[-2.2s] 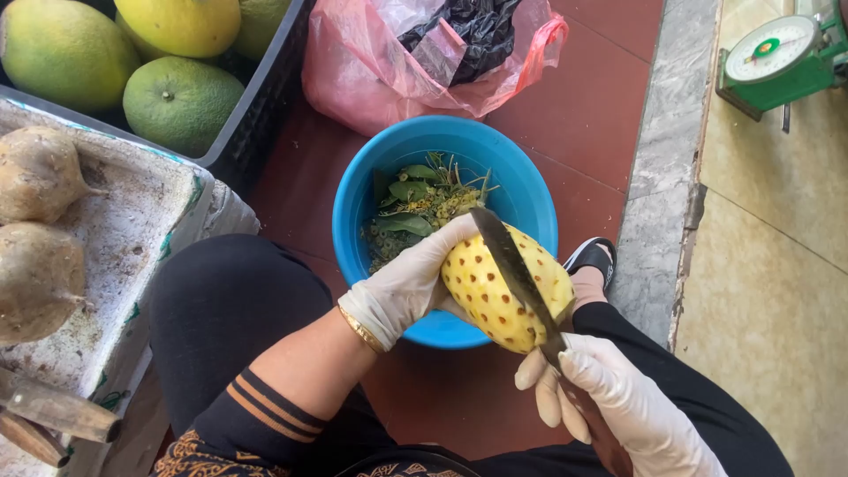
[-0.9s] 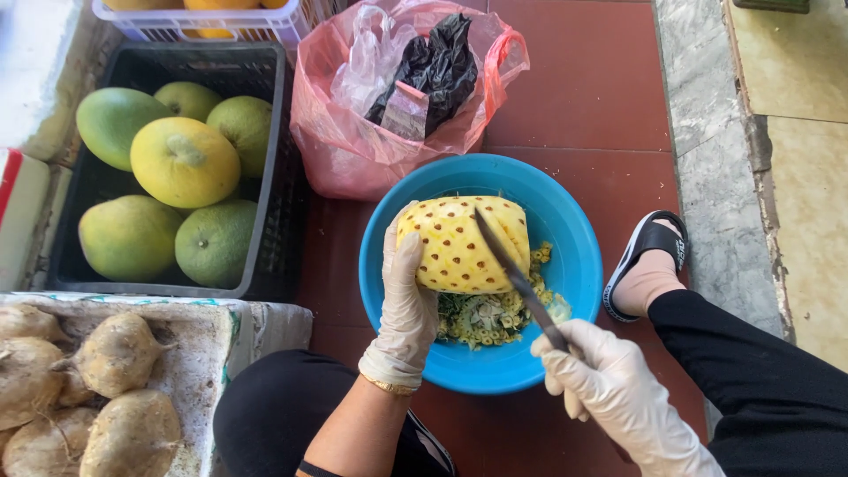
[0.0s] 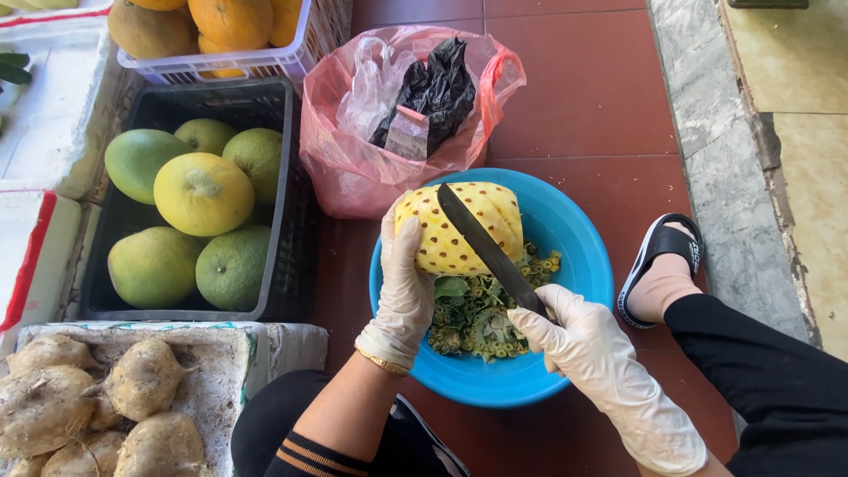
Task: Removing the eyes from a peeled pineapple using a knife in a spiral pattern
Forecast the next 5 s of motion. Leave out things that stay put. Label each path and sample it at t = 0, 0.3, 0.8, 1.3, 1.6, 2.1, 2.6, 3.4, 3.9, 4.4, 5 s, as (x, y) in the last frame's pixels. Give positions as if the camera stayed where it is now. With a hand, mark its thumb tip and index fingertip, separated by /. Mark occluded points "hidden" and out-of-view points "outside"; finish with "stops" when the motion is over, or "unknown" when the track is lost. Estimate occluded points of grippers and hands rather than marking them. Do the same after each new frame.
peeled pineapple: (458, 229) (460, 232) (460, 234) (473, 243) (479, 245) (462, 241) (465, 244) (475, 250) (451, 237) (455, 234) (445, 234)
wooden-handled knife: (533, 302) (528, 301) (518, 303) (516, 295) (514, 290) (540, 311) (535, 308) (541, 300) (524, 317) (538, 316) (506, 323)
left hand: (412, 224)/(412, 198) (415, 221)/(407, 198) (416, 225)/(410, 200) (434, 236)/(423, 197) (444, 241)/(427, 192) (421, 234)/(426, 201) (424, 236)/(427, 204) (447, 246)/(437, 200) (410, 223)/(412, 205) (441, 228)/(413, 192) (398, 217)/(405, 209)
right hand: (516, 309)/(521, 317) (508, 314)/(523, 332) (503, 316)/(515, 331) (499, 308)/(513, 333) (499, 298)/(512, 325) (556, 307)/(508, 352) (549, 305)/(500, 350) (551, 295)/(507, 339) (528, 320)/(509, 350) (543, 310)/(516, 352) (493, 332)/(497, 340)

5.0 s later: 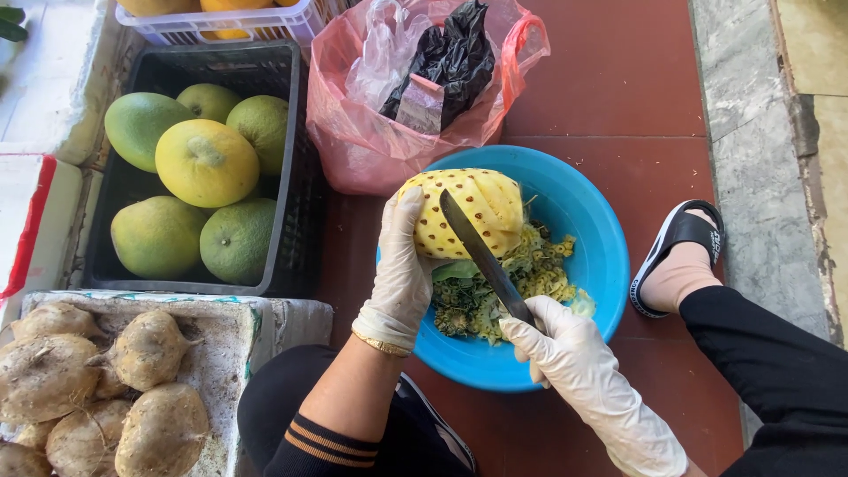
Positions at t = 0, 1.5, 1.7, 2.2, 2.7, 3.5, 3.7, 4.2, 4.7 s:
peeled pineapple: (460, 213) (471, 212) (478, 214) (463, 220) (471, 221) (483, 222) (494, 229) (470, 213) (467, 215)
wooden-handled knife: (519, 309) (513, 306) (511, 292) (539, 299) (532, 300) (533, 296) (534, 283) (541, 303) (509, 300)
left hand: (412, 194)/(418, 185) (423, 202)/(424, 175) (429, 210)/(426, 175) (422, 198)/(431, 185) (423, 197)/(436, 187) (440, 198)/(446, 179) (453, 207)/(456, 181) (433, 194)/(429, 181) (421, 192)/(427, 180)
right hand: (506, 318)/(509, 326) (494, 313)/(507, 321) (493, 302)/(498, 304) (544, 303)/(500, 336) (542, 299)/(499, 337) (542, 293)/(499, 333) (544, 281)/(499, 320) (536, 306)/(515, 331) (502, 315)/(500, 324)

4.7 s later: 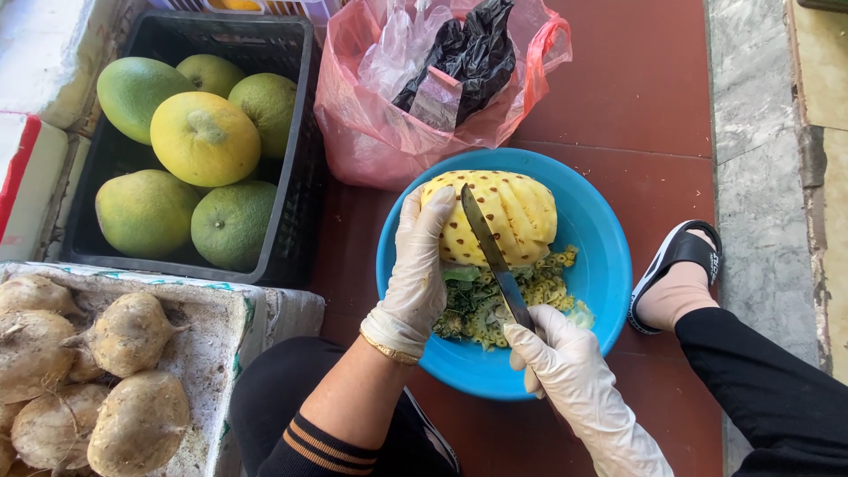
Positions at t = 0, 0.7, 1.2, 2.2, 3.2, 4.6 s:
peeled pineapple: (488, 219) (487, 218) (506, 224) (501, 226) (513, 234) (515, 232)
wooden-handled knife: (518, 309) (519, 310) (516, 295) (550, 317) (546, 304) (543, 284)
left hand: (444, 191)/(446, 178) (446, 193)/(444, 179) (473, 202)/(462, 175) (461, 199)/(460, 180) (484, 215)/(477, 187) (499, 224)/(481, 178)
right hand: (510, 324)/(506, 332) (512, 326)/(510, 334) (509, 307)/(511, 347) (567, 314)/(503, 351) (562, 295)/(503, 334) (554, 276)/(493, 310)

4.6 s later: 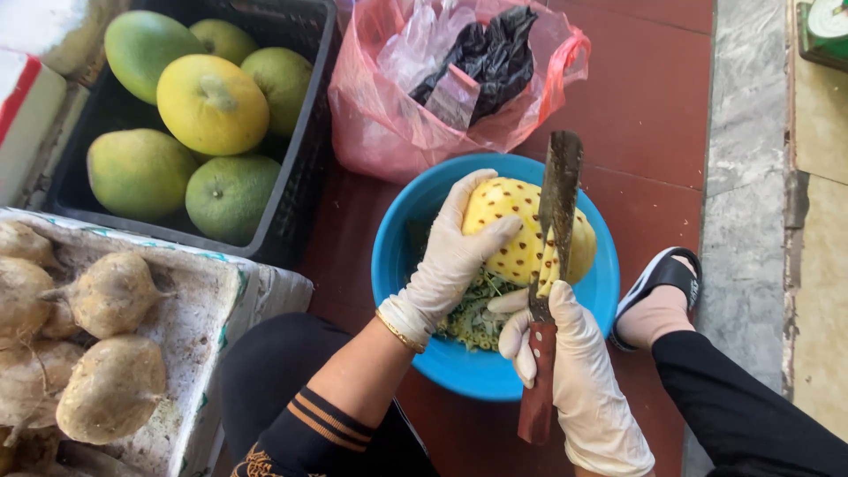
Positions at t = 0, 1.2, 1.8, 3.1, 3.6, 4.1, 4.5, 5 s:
peeled pineapple: (527, 233) (507, 220) (506, 221) (516, 224) (515, 228) (519, 232) (526, 241) (523, 221)
wooden-handled knife: (547, 288) (513, 310) (511, 312) (521, 304) (530, 319) (528, 305) (532, 296) (578, 317)
left hand: (515, 223)/(498, 177) (460, 188)/(466, 183) (458, 187)/(466, 185) (471, 190)/(475, 185) (470, 195)/(475, 188) (483, 196)/(483, 187) (500, 212)/(491, 194) (496, 214)/(475, 168)
right hand: (561, 280)/(494, 308) (507, 328)/(501, 334) (505, 331)/(499, 328) (516, 321)/(489, 325) (540, 315)/(489, 341) (539, 301)/(486, 330) (547, 289)/(488, 319) (571, 328)/(543, 338)

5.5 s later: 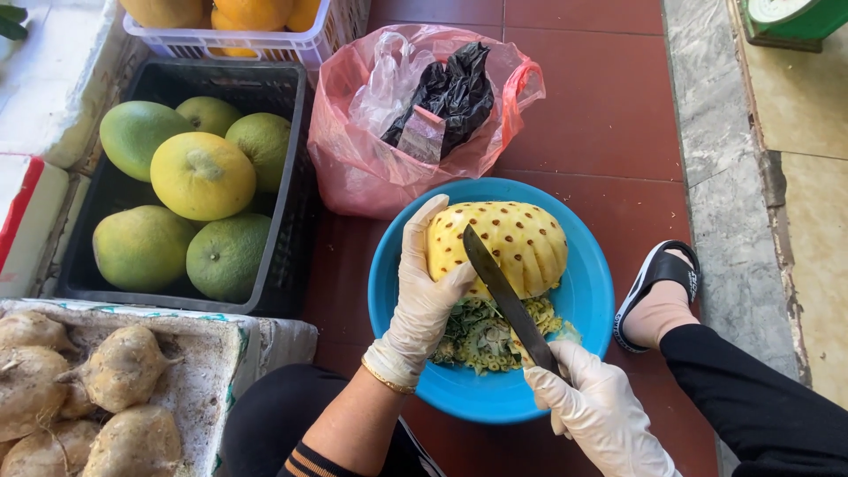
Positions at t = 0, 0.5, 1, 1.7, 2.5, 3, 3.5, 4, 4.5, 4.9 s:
peeled pineapple: (497, 249) (517, 265) (528, 269) (517, 273) (517, 275) (522, 280) (522, 288) (521, 289) (507, 267) (506, 261)
wooden-handled knife: (539, 351) (536, 354) (529, 349) (556, 351) (550, 346) (548, 339) (552, 333) (553, 331) (557, 346) (544, 364)
left hand: (474, 266)/(444, 202) (494, 287)/(464, 206) (506, 309)/(477, 215) (495, 287)/(469, 214) (494, 297)/(473, 216) (504, 311)/(484, 223) (514, 318)/(498, 234) (521, 322)/(506, 239) (492, 278)/(465, 217) (481, 269)/(458, 212)
right hand: (529, 365)/(525, 367) (532, 370)/(521, 373) (533, 365)/(503, 370) (584, 354)/(521, 389) (572, 352)/(508, 388) (574, 349)/(508, 387) (581, 325)/(510, 375) (573, 314)/(516, 357) (565, 352)/(533, 374) (536, 374)/(526, 381)

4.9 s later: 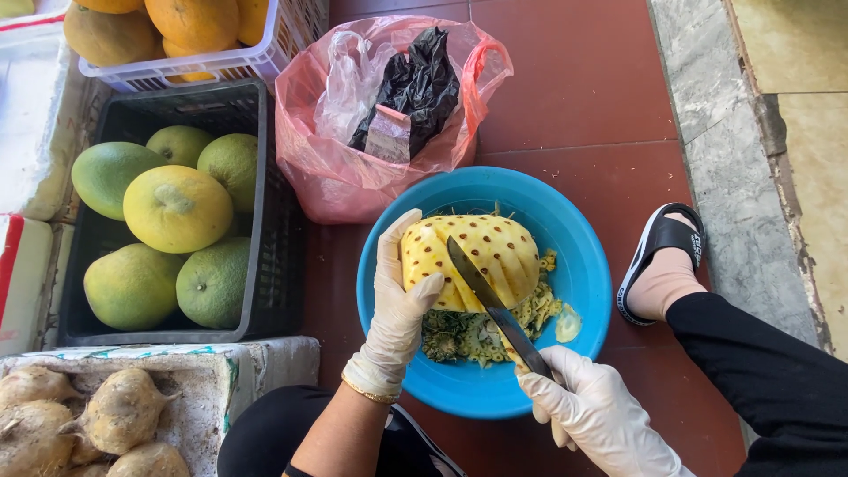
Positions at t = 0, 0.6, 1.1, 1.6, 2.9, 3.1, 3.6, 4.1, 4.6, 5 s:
peeled pineapple: (469, 264) (487, 270) (484, 274) (476, 272) (488, 287) (486, 285) (465, 263) (478, 278) (474, 268) (473, 266)
wooden-handled knife: (533, 358) (522, 346) (531, 350) (539, 354) (542, 340) (542, 339) (538, 347) (569, 341) (550, 356) (549, 365)
left hand: (438, 278)/(417, 217) (465, 308)/(435, 223) (460, 291)/(433, 222) (442, 284)/(426, 218) (478, 322)/(458, 235) (485, 320)/(458, 233) (442, 267)/(417, 219) (474, 302)/(443, 229) (443, 283)/(423, 219) (438, 287)/(418, 219)
right hand: (524, 370)/(517, 377) (513, 358)/(508, 375) (533, 365)/(503, 387) (561, 344)/(505, 396) (561, 315)/(507, 378) (554, 315)/(506, 371) (543, 348)/(512, 381) (574, 327)/(536, 369) (546, 373)/(537, 381) (544, 387)/(535, 387)

